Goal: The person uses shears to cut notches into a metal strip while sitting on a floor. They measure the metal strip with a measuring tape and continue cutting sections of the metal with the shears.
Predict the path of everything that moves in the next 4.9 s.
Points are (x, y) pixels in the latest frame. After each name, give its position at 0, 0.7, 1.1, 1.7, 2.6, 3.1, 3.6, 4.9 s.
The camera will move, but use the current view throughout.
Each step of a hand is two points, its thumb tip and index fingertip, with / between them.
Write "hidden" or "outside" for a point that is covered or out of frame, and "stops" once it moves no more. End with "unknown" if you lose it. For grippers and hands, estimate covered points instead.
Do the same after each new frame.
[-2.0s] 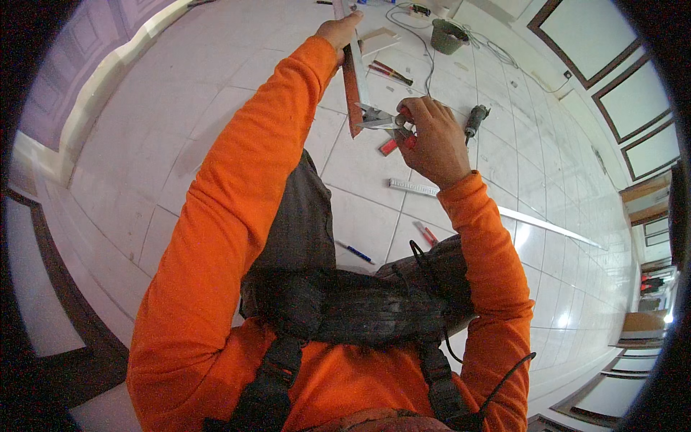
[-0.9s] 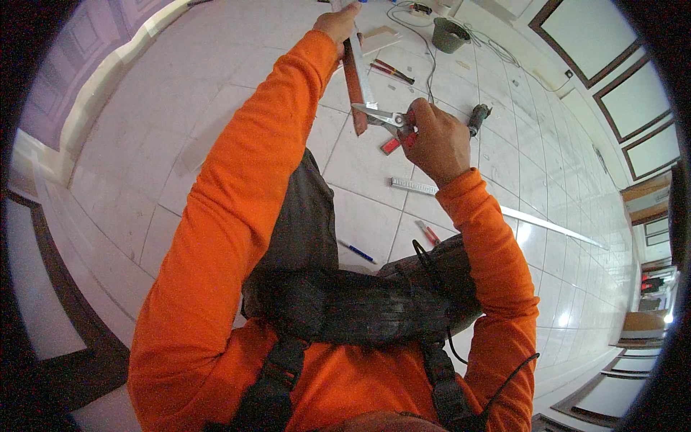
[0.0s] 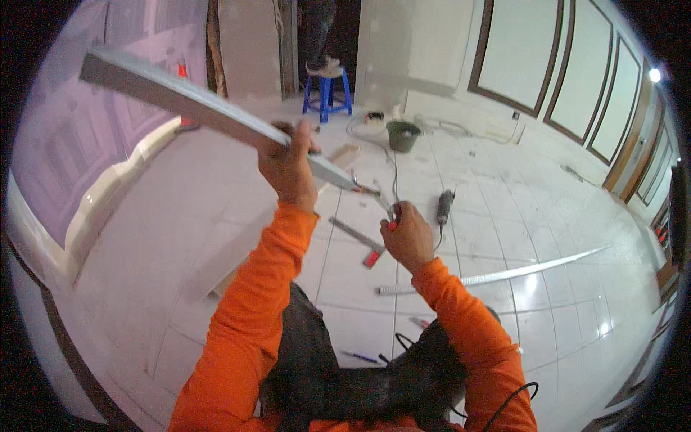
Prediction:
short silver metal channel: (270, 137) (295, 170) (315, 183) (329, 204) (312, 184) (316, 175) (312, 156) (349, 179)
red-handled metal shears: (390, 212) (405, 200) (405, 197) (407, 193) (410, 193) (408, 196) (422, 201) (408, 210)
left hand: (303, 125)/(289, 131) (338, 152)/(332, 153) (357, 167)/(349, 166) (360, 193)/(347, 188) (337, 171)/(329, 166) (340, 151)/(336, 160) (322, 145)/(323, 146) (345, 190)/(351, 171)
right hand: (388, 222)/(398, 211) (398, 207)/(412, 202) (398, 203)/(414, 200) (404, 201)/(414, 205) (403, 196)/(415, 203) (409, 201)/(419, 201) (412, 210)/(426, 201) (399, 214)/(398, 216)

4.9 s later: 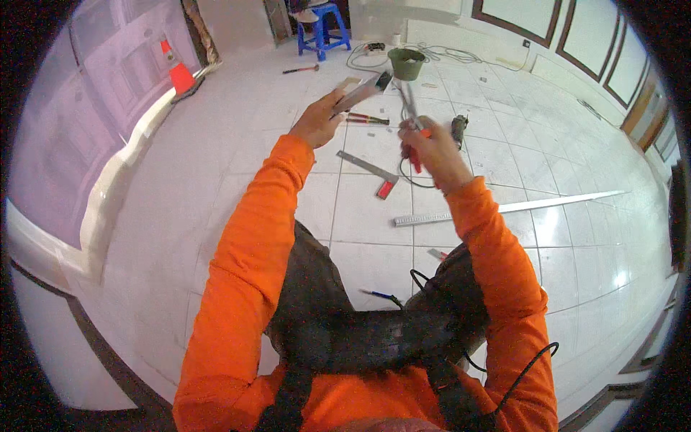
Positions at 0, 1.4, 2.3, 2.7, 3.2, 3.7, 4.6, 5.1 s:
short silver metal channel: (345, 104) (341, 98) (325, 120) (317, 105) (314, 101) (372, 107) (429, 110) (407, 112)
red-handled metal shears: (413, 127) (394, 140) (418, 137) (415, 135) (404, 153) (421, 116) (447, 107) (427, 116)
left hand: (343, 116)/(347, 94) (342, 109)/(349, 102) (325, 86)/(330, 84) (318, 73)/(321, 73) (264, 94)/(276, 88) (304, 102)/(310, 97) (400, 131)/(384, 119) (406, 146)/(393, 121)
right hand: (402, 133)/(403, 136) (388, 143)/(380, 167) (410, 134)/(401, 132) (398, 142)/(396, 133) (389, 161)/(388, 159) (401, 111)/(403, 118) (430, 106)/(436, 96) (411, 117)/(410, 104)

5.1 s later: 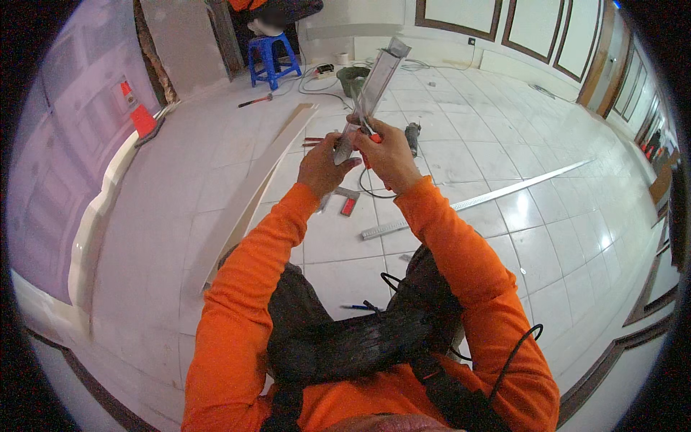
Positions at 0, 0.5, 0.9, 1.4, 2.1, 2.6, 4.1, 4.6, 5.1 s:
short silver metal channel: (352, 130) (323, 129) (308, 125) (293, 115) (281, 117) (294, 122) (292, 119) (285, 121) (296, 121)
red-handled metal shears: (369, 131) (393, 125) (386, 136) (388, 139) (393, 114) (389, 111) (396, 112) (388, 117) (398, 111)
left hand: (356, 161)/(341, 140) (337, 144)/(336, 128) (318, 140)/(326, 124) (304, 126)/(299, 117) (292, 128)/(278, 111) (297, 130)/(293, 111) (291, 127)/(295, 106) (285, 130)/(286, 103) (295, 131)/(302, 108)
right hand: (354, 134)/(352, 122) (384, 115)/(378, 117) (379, 131)/(376, 132) (382, 129)/(380, 131) (377, 124)/(383, 113) (379, 125)/(394, 115) (379, 126)/(385, 112) (375, 123)/(391, 125) (380, 116)/(392, 100)

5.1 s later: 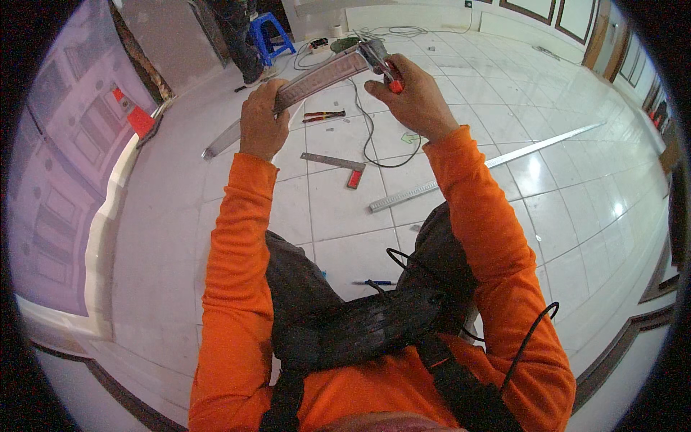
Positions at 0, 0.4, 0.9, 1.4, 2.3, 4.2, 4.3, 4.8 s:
short silver metal channel: (283, 98) (292, 105) (283, 102) (291, 113) (296, 113) (261, 100) stops
red-handled metal shears: (389, 75) (382, 81) (395, 74) (392, 77) (396, 74) (332, 128) (332, 129) (333, 122)
left hand: (284, 109)/(287, 84) (296, 117)/(296, 90) (294, 108)/(287, 102) (300, 116)/(295, 114) (300, 119)/(301, 112) (267, 95)/(260, 86) (258, 91)/(259, 84) (267, 93)/(258, 83)
right hand: (370, 82)/(382, 64) (364, 88)/(379, 81) (377, 82)/(393, 72) (375, 83)/(390, 71) (376, 74)/(399, 69) (317, 145)/(309, 150) (318, 144)/(310, 151) (311, 134)/(326, 158)

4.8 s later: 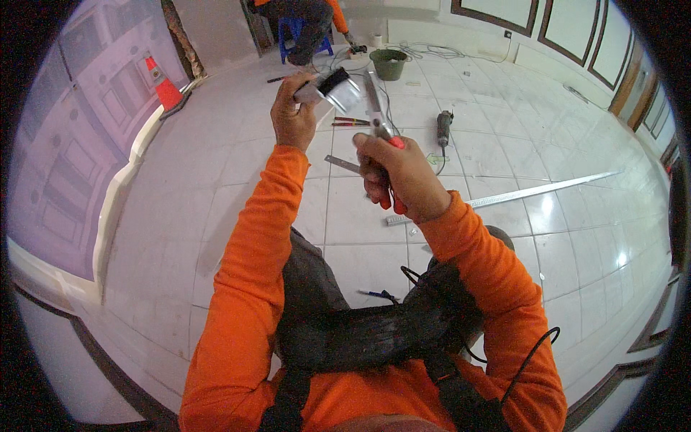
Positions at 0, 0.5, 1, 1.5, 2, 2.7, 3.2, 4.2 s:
short silver metal channel: (308, 94) (290, 87) (347, 99) (345, 99) (308, 89) (256, 123) (276, 104) (351, 96)
red-handled metal shears: (383, 134) (403, 122) (405, 119) (415, 122) (439, 112) (394, 133) (380, 140) (471, 108)
left hand: (317, 90)/(310, 79) (308, 82)/(292, 75) (354, 110)/(349, 90) (346, 108)/(341, 89) (325, 82)/(309, 81) (186, 132)/(203, 122) (228, 95)/(247, 92) (328, 97)/(344, 102)
right hand: (359, 141)/(369, 167) (382, 129)/(389, 127) (394, 116)/(378, 126) (391, 121)/(392, 146) (428, 102)/(416, 109) (383, 150)/(386, 145) (364, 162)/(359, 154) (471, 92)/(459, 94)

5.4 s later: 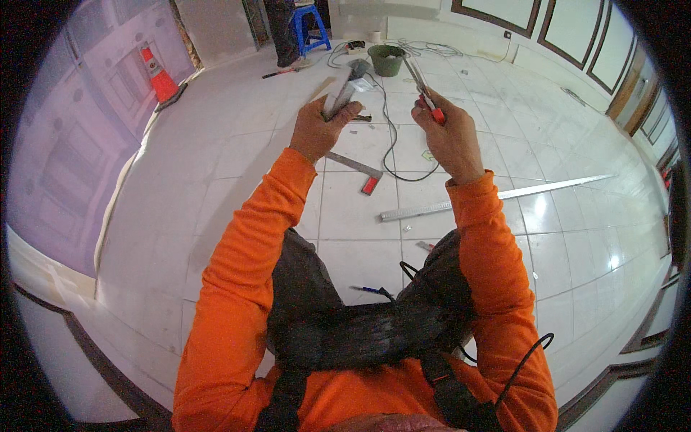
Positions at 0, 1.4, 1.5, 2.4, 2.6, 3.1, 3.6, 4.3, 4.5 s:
short silver metal channel: (337, 105) (343, 111) (340, 111) (333, 129) (335, 129) (338, 129) (351, 115) (351, 115) (356, 119)
red-handled metal shears: (429, 102) (412, 111) (406, 112) (405, 113) (403, 115) (404, 119) (412, 113) stops
left hand: (359, 108)/(347, 115) (368, 117)/(358, 106) (366, 116)/(354, 106) (363, 126)/(352, 129) (367, 130)/(353, 136) (367, 141)/(347, 145) (376, 116)/(350, 104) (367, 122)/(359, 110) (374, 131)/(358, 128)
right hand: (416, 112)/(422, 93) (402, 115)/(419, 111) (399, 116)/(413, 113) (394, 122)/(403, 110) (395, 126)/(403, 113) (396, 126)/(408, 120) (403, 114)/(414, 115) (396, 115)/(411, 112) (395, 118)/(409, 116)

